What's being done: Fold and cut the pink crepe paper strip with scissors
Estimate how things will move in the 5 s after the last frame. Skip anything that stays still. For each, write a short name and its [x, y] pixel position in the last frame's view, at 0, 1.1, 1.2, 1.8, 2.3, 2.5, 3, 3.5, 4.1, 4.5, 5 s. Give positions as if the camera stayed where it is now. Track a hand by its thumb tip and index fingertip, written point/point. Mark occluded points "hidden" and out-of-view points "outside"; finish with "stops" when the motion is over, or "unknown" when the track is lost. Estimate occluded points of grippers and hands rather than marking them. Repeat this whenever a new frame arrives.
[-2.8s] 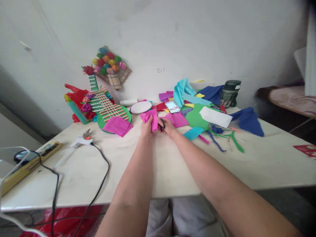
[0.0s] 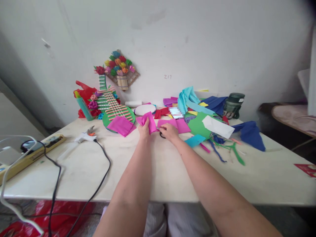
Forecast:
folded pink crepe paper: [149, 122] [158, 122] [158, 122] [159, 121] [160, 121] [160, 121] [158, 122] [159, 121] [160, 125] stops
small pink crepe paper piece: hidden [145, 120] [144, 120] [140, 122] [140, 121] [137, 120] [123, 124] stops
left hand: [148, 118]/[147, 120] [150, 119]/[148, 121] [150, 119]/[148, 122] [135, 121]/[137, 123] [135, 124]/[138, 125] [131, 122]/[134, 123] [120, 119]/[106, 121] unknown
right hand: [161, 129]/[159, 128] [165, 124]/[167, 128] [166, 124]/[167, 128] [168, 123]/[168, 126] [168, 124]/[170, 126] [168, 124]/[169, 125] [167, 124]/[168, 126] [167, 123]/[168, 125] [166, 122]/[167, 122] [169, 120]/[170, 122] [170, 117]/[168, 124]

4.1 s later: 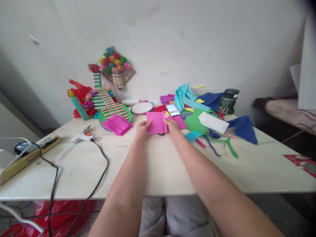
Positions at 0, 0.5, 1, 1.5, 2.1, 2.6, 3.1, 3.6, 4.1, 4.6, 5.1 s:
black-handled scissors: [161, 134] [161, 134] [161, 134] [161, 134] [161, 134] [161, 134] [158, 129] [160, 128] [161, 123] [156, 124] [156, 123]
folded pink crepe paper: [157, 122] [159, 125] [157, 124] [155, 122] [156, 121] [142, 120] [140, 121] [143, 122] [155, 131] stops
left hand: [152, 121]/[149, 125] [154, 123]/[151, 126] [153, 121]/[149, 125] [151, 119]/[149, 121] [149, 118]/[149, 122] [139, 117]/[140, 120] [136, 118]/[136, 121] [139, 119]/[138, 120] [144, 120]/[143, 119] [147, 116]/[147, 120] [143, 117]/[143, 120]
right hand: [163, 120]/[164, 120] [166, 118]/[166, 119] [167, 115]/[165, 122] [159, 122]/[165, 126] [162, 121]/[167, 126] [164, 123]/[163, 123] [161, 131]/[161, 129] [163, 129]/[163, 126] [164, 124]/[163, 120] [159, 126]/[158, 120] [159, 127]/[158, 119]

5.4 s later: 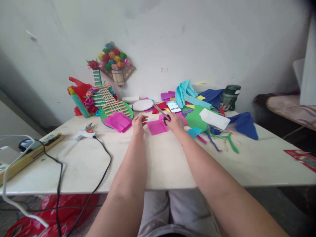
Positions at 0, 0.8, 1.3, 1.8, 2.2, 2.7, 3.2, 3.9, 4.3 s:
black-handled scissors: [164, 115] [178, 113] [184, 114] [188, 116] [187, 116] [188, 123] stops
folded pink crepe paper: [157, 127] [159, 129] [156, 127] [158, 123] [152, 118] [149, 116] [152, 117] [152, 122] [151, 118]
long pink crepe paper strip: [180, 118] [180, 118] [180, 118] [180, 118] [180, 118] [180, 118] [180, 118] [163, 123] [162, 118]
left hand: [143, 113]/[144, 117] [163, 123]/[162, 126] [151, 125]/[147, 125] [153, 122]/[150, 123] [147, 117]/[144, 119] [145, 115]/[142, 118] [148, 112]/[151, 114] [149, 117]/[147, 119] [147, 113]/[149, 113]
right hand: [166, 120]/[166, 114] [175, 115]/[177, 115] [181, 117]/[183, 118] [185, 120]/[187, 120] [182, 122]/[185, 120] [174, 123]/[171, 119] [164, 115]/[161, 112] [165, 122]/[165, 119] [159, 125]/[163, 122]

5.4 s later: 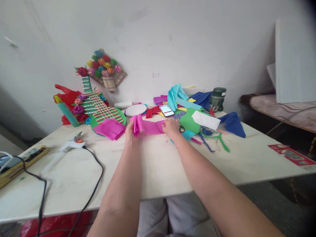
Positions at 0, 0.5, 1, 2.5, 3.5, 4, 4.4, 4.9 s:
folded pink crepe paper: [137, 124] [138, 124] [138, 125] [139, 127] [152, 122] [151, 128] [154, 128] [155, 128]
long pink crepe paper strip: [154, 127] [158, 125] [160, 124] [171, 122] [180, 120] stops
left hand: [134, 121]/[133, 119] [134, 121]/[134, 120] [134, 121]/[134, 121] [135, 121]/[134, 124] [139, 117]/[140, 122] [142, 130]/[137, 130] [146, 124]/[141, 125] [145, 124]/[142, 124]

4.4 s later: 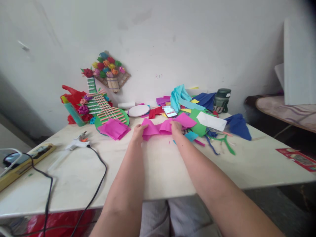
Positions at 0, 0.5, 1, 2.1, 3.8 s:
left hand: [149, 124]/[144, 125] [148, 125]/[145, 125] [151, 122]/[150, 124] [152, 127]/[153, 124] [152, 125]/[152, 127]
right hand: [170, 122]/[171, 124] [173, 122]/[173, 124] [163, 121]/[163, 120] [170, 122]/[172, 123] unknown

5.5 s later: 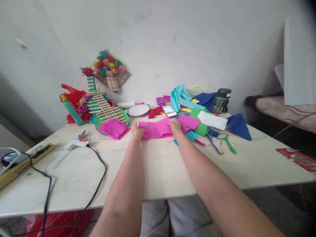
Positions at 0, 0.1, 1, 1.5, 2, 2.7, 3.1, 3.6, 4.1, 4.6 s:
folded pink crepe paper: [156, 129] [156, 129] [157, 129] [152, 126] [152, 130] [152, 131] [153, 131] [152, 131] [151, 131] [148, 129]
right hand: [168, 123]/[169, 125] [171, 122]/[170, 124] [168, 124]/[169, 126] [156, 122]/[159, 124] [157, 127]/[160, 129] [154, 127]/[158, 124] [160, 129]/[159, 124] [159, 129]/[159, 123] [159, 130]/[153, 127] [149, 130]/[156, 122]

